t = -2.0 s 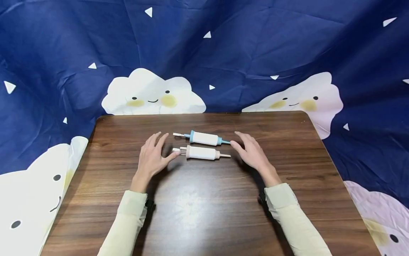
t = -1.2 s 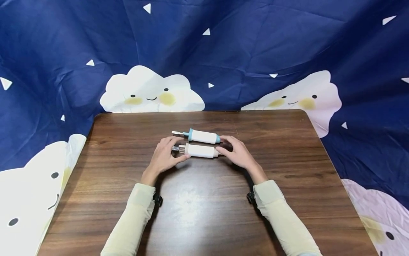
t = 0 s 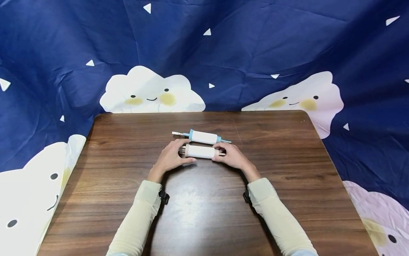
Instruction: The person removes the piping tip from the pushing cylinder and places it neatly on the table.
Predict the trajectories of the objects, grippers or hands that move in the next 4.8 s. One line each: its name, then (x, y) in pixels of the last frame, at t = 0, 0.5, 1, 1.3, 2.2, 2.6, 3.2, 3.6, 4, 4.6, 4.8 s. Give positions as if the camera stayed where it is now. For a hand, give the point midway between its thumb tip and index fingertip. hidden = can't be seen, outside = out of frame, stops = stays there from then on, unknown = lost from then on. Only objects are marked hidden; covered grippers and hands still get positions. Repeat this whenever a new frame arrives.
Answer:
white and beige piping cylinder: (199, 151) (199, 152) (198, 151) (197, 150) (195, 148) (195, 146) stops
beige ring cap: (217, 153) (216, 152) (216, 150) (215, 148) (216, 146) stops
long beige piping tip: (222, 154) (222, 154) (223, 151) (223, 149) (224, 146) stops
left hand: (198, 150) (197, 151) (195, 150) (193, 149) (192, 148) (190, 146) stops
right hand: (216, 152) (216, 153) (217, 151) (217, 149) (219, 147) (219, 144) stops

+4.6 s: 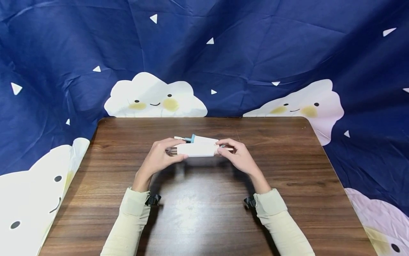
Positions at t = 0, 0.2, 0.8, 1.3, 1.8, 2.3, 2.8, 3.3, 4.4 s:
white and beige piping cylinder: (195, 150) (195, 150) (195, 149) (195, 149) (195, 150) (194, 150) (194, 149) (192, 149) (181, 151)
left hand: (191, 150) (191, 150) (191, 149) (191, 149) (190, 150) (189, 150) (189, 149) (188, 149) (177, 152)

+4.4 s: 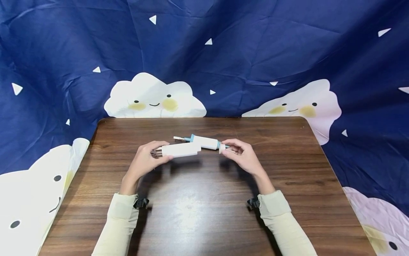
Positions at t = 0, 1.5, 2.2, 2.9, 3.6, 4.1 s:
white and beige piping cylinder: (180, 150) (153, 153) (151, 154) (151, 153) (152, 149) (152, 145)
long beige piping tip: (231, 151) (239, 154) (239, 155) (239, 155) (237, 154) (236, 153)
left hand: (176, 151) (150, 155) (148, 154) (146, 151) (144, 149) (150, 151)
right hand: (227, 148) (235, 152) (235, 152) stops

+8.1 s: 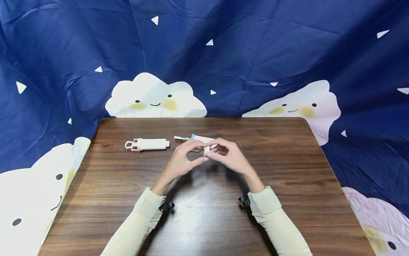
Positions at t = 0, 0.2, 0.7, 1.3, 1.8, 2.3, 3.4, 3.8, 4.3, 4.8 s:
long beige piping tip: (213, 146) (213, 146) (212, 146) (213, 149) (213, 149) (210, 149) (201, 151) (201, 152) (204, 151) (205, 151)

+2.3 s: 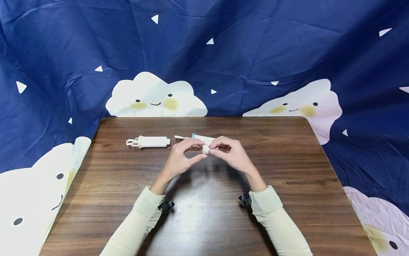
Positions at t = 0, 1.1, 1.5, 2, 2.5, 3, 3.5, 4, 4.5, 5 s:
beige ring cap: (206, 149) (207, 150) (207, 151) (207, 149) (207, 149) (206, 149) (209, 147) (212, 148) (217, 149) (227, 149)
long beige piping tip: (210, 149) (202, 151) (202, 151) (205, 151) (205, 151) (203, 151) (203, 150) (202, 151) (198, 150) (190, 149)
left hand: (210, 150) (208, 154) (208, 155) (208, 155) (208, 155) (208, 155) (207, 153) (205, 153) (199, 152) (191, 151)
right hand: (216, 150) (215, 152) (215, 152) (213, 150) (212, 151) (212, 150) (215, 149) (217, 148) (222, 148) (232, 149)

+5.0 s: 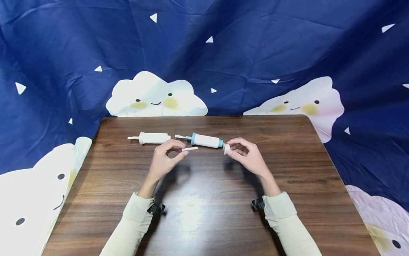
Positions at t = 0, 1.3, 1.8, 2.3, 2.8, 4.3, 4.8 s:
beige ring cap: (227, 149) (254, 150) (260, 153) (264, 155) stops
long beige piping tip: (190, 149) (149, 155) (146, 157) stops
left hand: (191, 150) (150, 154) (147, 155) (145, 156) (145, 156) (144, 152) (157, 148)
right hand: (232, 148) (261, 149) (266, 151) (268, 153) (267, 155) (263, 145) (254, 143)

